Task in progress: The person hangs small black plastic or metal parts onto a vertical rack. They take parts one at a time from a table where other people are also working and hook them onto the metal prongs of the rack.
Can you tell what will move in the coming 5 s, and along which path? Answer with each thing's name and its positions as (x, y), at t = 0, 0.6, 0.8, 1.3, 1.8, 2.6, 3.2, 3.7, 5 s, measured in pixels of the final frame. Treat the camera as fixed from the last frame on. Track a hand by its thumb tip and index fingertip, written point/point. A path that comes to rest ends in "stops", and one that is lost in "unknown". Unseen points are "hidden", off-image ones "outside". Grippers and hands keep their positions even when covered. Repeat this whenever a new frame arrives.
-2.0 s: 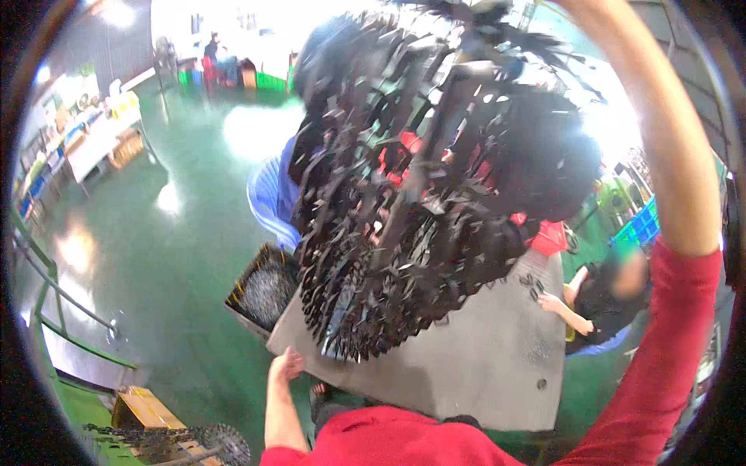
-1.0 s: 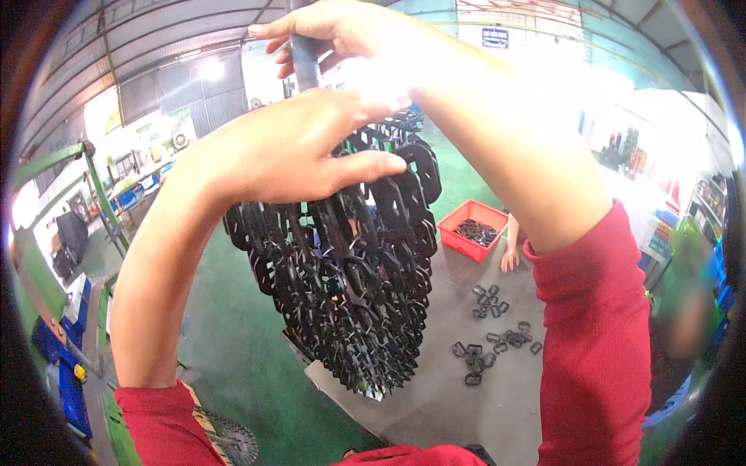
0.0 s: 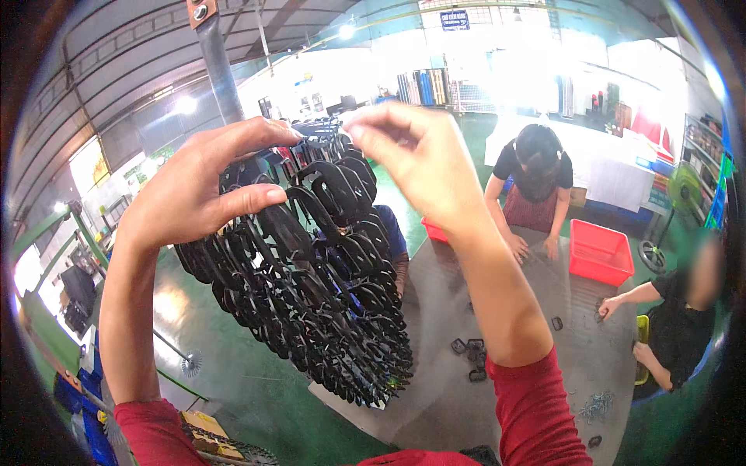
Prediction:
metal rack loaded with black parts: (309, 256) (296, 254) (292, 255) (283, 261) (294, 253) (305, 257) (298, 260) (304, 252) (317, 267)
chain of black buckles: hidden hidden hidden hidden hidden hidden hidden (395, 222) (453, 288)
left hand: (279, 203)/(286, 135) (279, 209)/(301, 138) (278, 203)/(296, 137) (281, 200)/(296, 137) (249, 229)/(277, 161) (296, 237)/(325, 133) (313, 208)/(335, 138) (313, 196)/(334, 138) (274, 160)/(301, 117)
right hand: (356, 136)/(354, 129) (358, 147)/(363, 145) (348, 153)/(352, 147) (344, 154)/(342, 143) (376, 117)/(379, 105) (211, 78)/(224, 72) (393, 136)/(397, 135) (362, 159)/(363, 159) (473, 164)/(469, 163)

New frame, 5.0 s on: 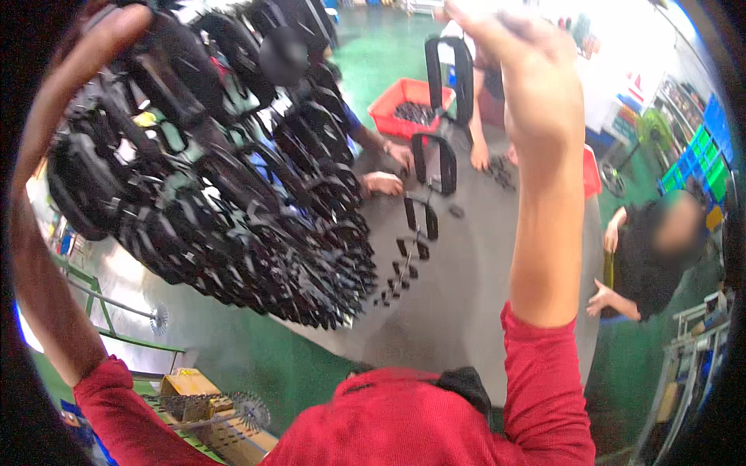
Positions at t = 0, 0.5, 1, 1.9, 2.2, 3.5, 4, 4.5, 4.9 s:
metal rack loaded with black parts: (221, 175) (212, 173) (203, 172) (176, 182) (172, 164) (181, 210) (207, 184) (230, 164) (187, 150)
chain of black buckles: (424, 181) (488, 200) (463, 248) (459, 264) (459, 264) (459, 264) (459, 264) hidden hidden
chain of black buckles: hidden hidden hidden (308, 120) (313, 104) (383, 214) (450, 171) (454, 237) (477, 244)
right hand: (459, 9)/(445, 14) (537, 35)/(532, 39) (486, 199)/(489, 198) outside/(263, 11) outside/(262, 11) outside (480, 24)/(471, 34) (477, 191)/(479, 185) outside

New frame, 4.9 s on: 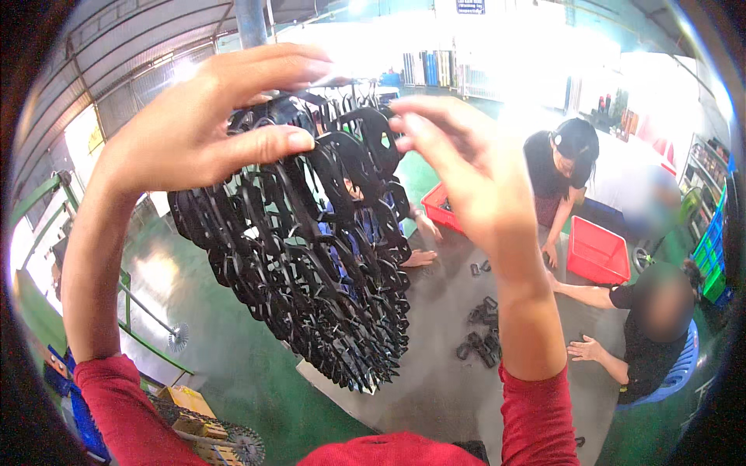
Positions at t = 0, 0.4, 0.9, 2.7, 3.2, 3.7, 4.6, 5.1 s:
metal rack loaded with black parts: (303, 233) (300, 234) (319, 237) (324, 243) hidden hidden (288, 247) (291, 239)
chain of black buckles: hidden (386, 217) (416, 233) (462, 274) (486, 283) (471, 326) (452, 366) hidden
left hand: (296, 147)/(330, 75) (304, 145)/(336, 83) (329, 135)/(359, 74) (310, 131)/(345, 63) unknown
right hand: (419, 127)/(407, 111) (364, 102)/(347, 114) (410, 92)/(389, 102) (514, 114)/(485, 132) (518, 156)/(508, 165) (490, 313)/(492, 304) (373, 119)/(343, 122) (377, 105)/(357, 125)

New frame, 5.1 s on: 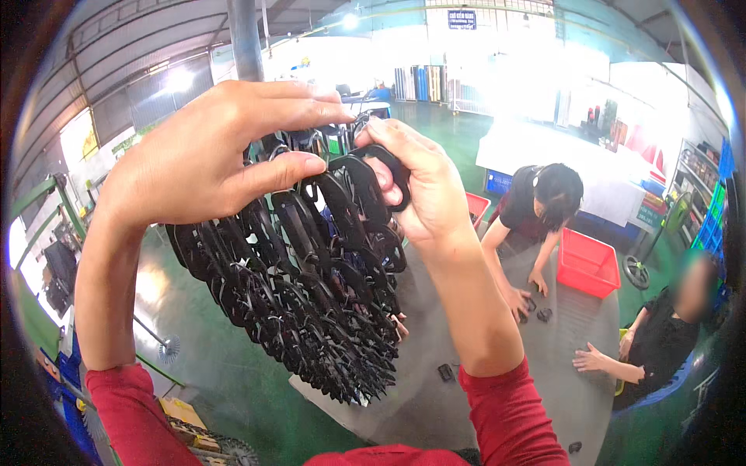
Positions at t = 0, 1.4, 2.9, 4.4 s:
metal rack loaded with black parts: (301, 250) (302, 252) (316, 261) (309, 256)
chain of black buckles: (388, 239) (482, 316) (468, 351) hidden
chain of black buckles: hidden hidden (423, 257) (474, 336)
left hand: (298, 170)/(336, 114) (320, 179)/(336, 97) (329, 164)/(370, 110) (239, 151)/(267, 82)
right hand: (382, 123)/(363, 142) (511, 230)/(505, 238) (404, 127)/(388, 131) (487, 288)/(492, 276)

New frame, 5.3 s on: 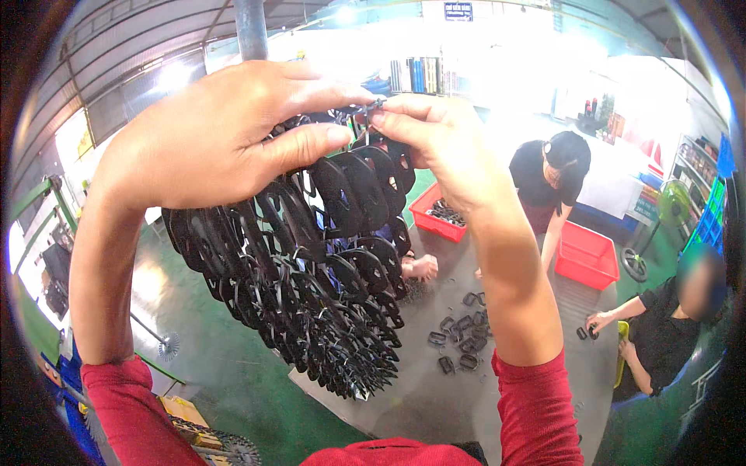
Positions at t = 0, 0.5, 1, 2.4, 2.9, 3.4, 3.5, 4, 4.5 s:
metal rack loaded with black parts: (297, 242) (303, 241) (310, 243) (318, 242) (307, 250) (293, 254) (290, 252) (304, 246) (303, 245)
chain of black buckles: (400, 221) (409, 221) (414, 244) (475, 337) (475, 337) hidden hidden hidden hidden
chain of black buckles: hidden hidden hidden (415, 220) (423, 252) (482, 276) (485, 291) (482, 328) (482, 328)
left hand: (328, 141)/(354, 97) (336, 142)/(355, 98) (349, 148)/(367, 100) (339, 149)/(368, 98) (331, 145)/(359, 100) (327, 134)/(340, 89) (323, 135)/(332, 87) (312, 161)/(334, 88) (326, 146)/(340, 95)
right hand: (382, 121)/(370, 118) (406, 103)/(392, 136) (427, 103)/(406, 128) (421, 129)/(402, 115) (387, 117)/(374, 118) (526, 149)/(519, 148) (517, 190)/(511, 191) (470, 215)/(469, 202) (380, 117)/(360, 115)

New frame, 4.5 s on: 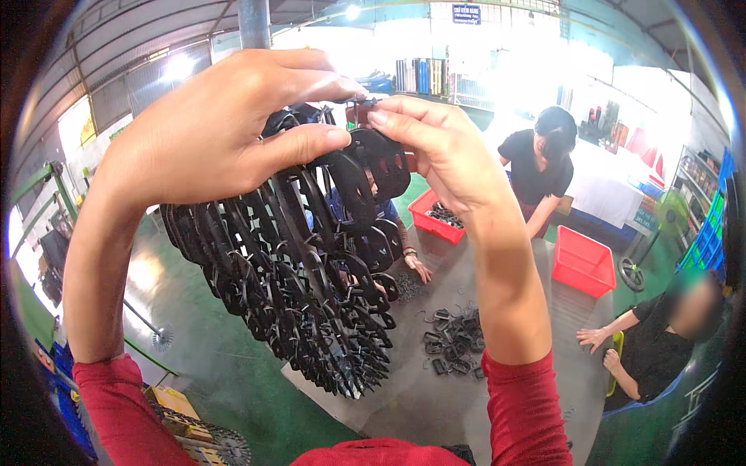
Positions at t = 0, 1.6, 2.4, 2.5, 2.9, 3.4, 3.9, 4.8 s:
metal rack loaded with black parts: (297, 239) (318, 235) (292, 244) (292, 242) (302, 243) (318, 242) (313, 241) (285, 243)
chain of black buckles: (393, 227) (463, 334) (450, 341) (450, 341) hidden hidden hidden hidden
chain of black buckles: hidden hidden (382, 234) (379, 235) (403, 244) (424, 240) (414, 230) (464, 326)
left hand: (324, 141)/(340, 91) (300, 119)/(324, 63) (312, 141)/(342, 94) (311, 142)/(343, 94) (351, 142)/(379, 93) (375, 140)/(400, 94) (365, 138)/(394, 94) (280, 135)/(320, 50)
right hand: (378, 115)/(359, 113) (479, 285)/(478, 281) (376, 106)/(353, 110) (371, 110)/(357, 110) (412, 108)/(392, 112) (434, 114)/(423, 103) (435, 111)/(418, 109) (487, 276)/(487, 275)

